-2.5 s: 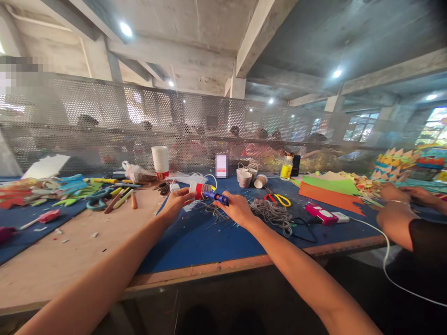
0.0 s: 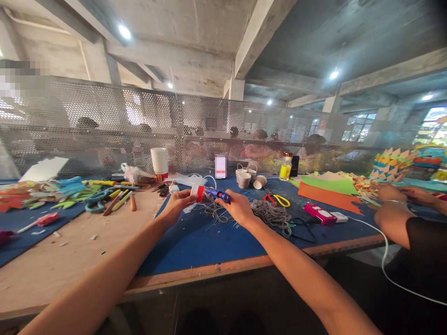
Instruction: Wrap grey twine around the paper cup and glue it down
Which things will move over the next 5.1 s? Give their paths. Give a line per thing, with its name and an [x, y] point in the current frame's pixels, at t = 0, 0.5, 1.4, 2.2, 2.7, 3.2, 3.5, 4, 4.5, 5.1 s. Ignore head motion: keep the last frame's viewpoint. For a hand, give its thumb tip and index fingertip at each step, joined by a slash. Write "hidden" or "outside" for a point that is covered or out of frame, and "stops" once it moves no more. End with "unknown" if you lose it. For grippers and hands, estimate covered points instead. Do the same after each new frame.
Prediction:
red and white paper cup: [200, 194] [201, 194] [199, 192] [199, 192] [201, 193] [202, 193] [200, 193] [203, 195] [206, 200] [209, 202]
blue glue gun: [221, 196] [221, 196] [219, 198] [229, 189] [231, 199] [224, 201] stops
right hand: [217, 201]/[225, 200] [217, 200]/[225, 200] [214, 204]/[223, 203] [229, 196]/[233, 190] [236, 204]/[239, 197] [222, 203]/[219, 193] [209, 203]/[212, 201] [212, 187]/[212, 191] [219, 182]/[218, 186] [220, 181]/[220, 186]

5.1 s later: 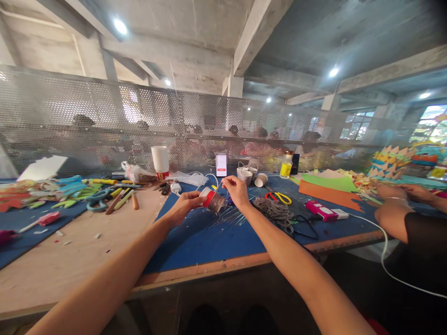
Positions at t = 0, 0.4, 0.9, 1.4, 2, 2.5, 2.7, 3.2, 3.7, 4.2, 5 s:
right hand: [223, 179]/[223, 183] [224, 180]/[224, 184] [224, 182]/[224, 186] [224, 185]/[224, 189] [224, 188]/[224, 192] [223, 190]/[223, 194] [223, 190]/[222, 194] [222, 191]/[223, 195] [223, 192]/[222, 195] [222, 189]/[221, 194] [217, 190]/[218, 196]

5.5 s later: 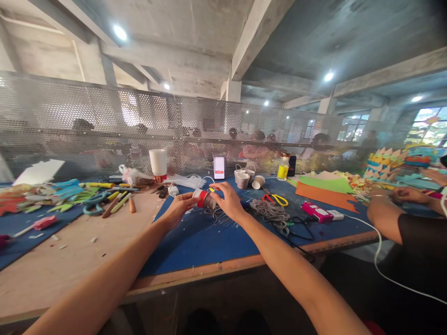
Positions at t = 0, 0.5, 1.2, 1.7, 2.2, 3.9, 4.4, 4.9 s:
right hand: [212, 194]/[210, 188] [211, 197]/[211, 199] [213, 195]/[213, 197] [212, 196]/[211, 196] [213, 199]/[210, 200] [211, 196]/[213, 201] [211, 202]/[211, 201] [208, 197]/[211, 206]

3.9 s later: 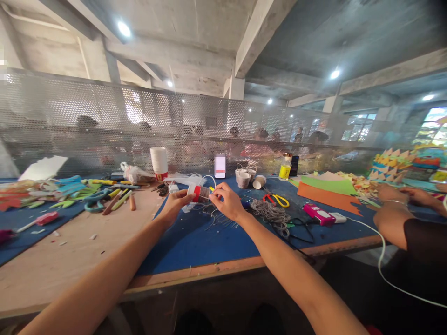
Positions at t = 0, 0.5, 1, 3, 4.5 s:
blue glue gun: [244, 204] [244, 204] [244, 204] [229, 187] [219, 196]
right hand: [210, 196]/[213, 201] [211, 201]/[210, 201] [208, 197]/[211, 206] [225, 192]/[226, 189] [216, 202]/[223, 201]

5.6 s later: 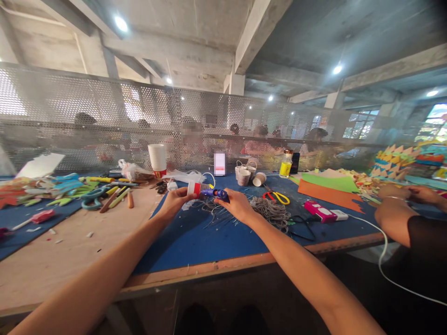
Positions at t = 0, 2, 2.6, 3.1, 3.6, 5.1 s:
red and white paper cup: [198, 190] [199, 190] [200, 192] [201, 193] [205, 196] [207, 199]
blue glue gun: [217, 194] [234, 189] [231, 197] hidden hidden hidden
left hand: [199, 195]/[199, 192] [198, 196]/[199, 191] [199, 196]/[201, 192] [201, 196]/[203, 193] [206, 201]/[208, 197] [206, 202]/[209, 198]
right hand: [215, 201]/[223, 201] [238, 196]/[240, 189] [231, 193]/[231, 189] [211, 191]/[211, 191] stops

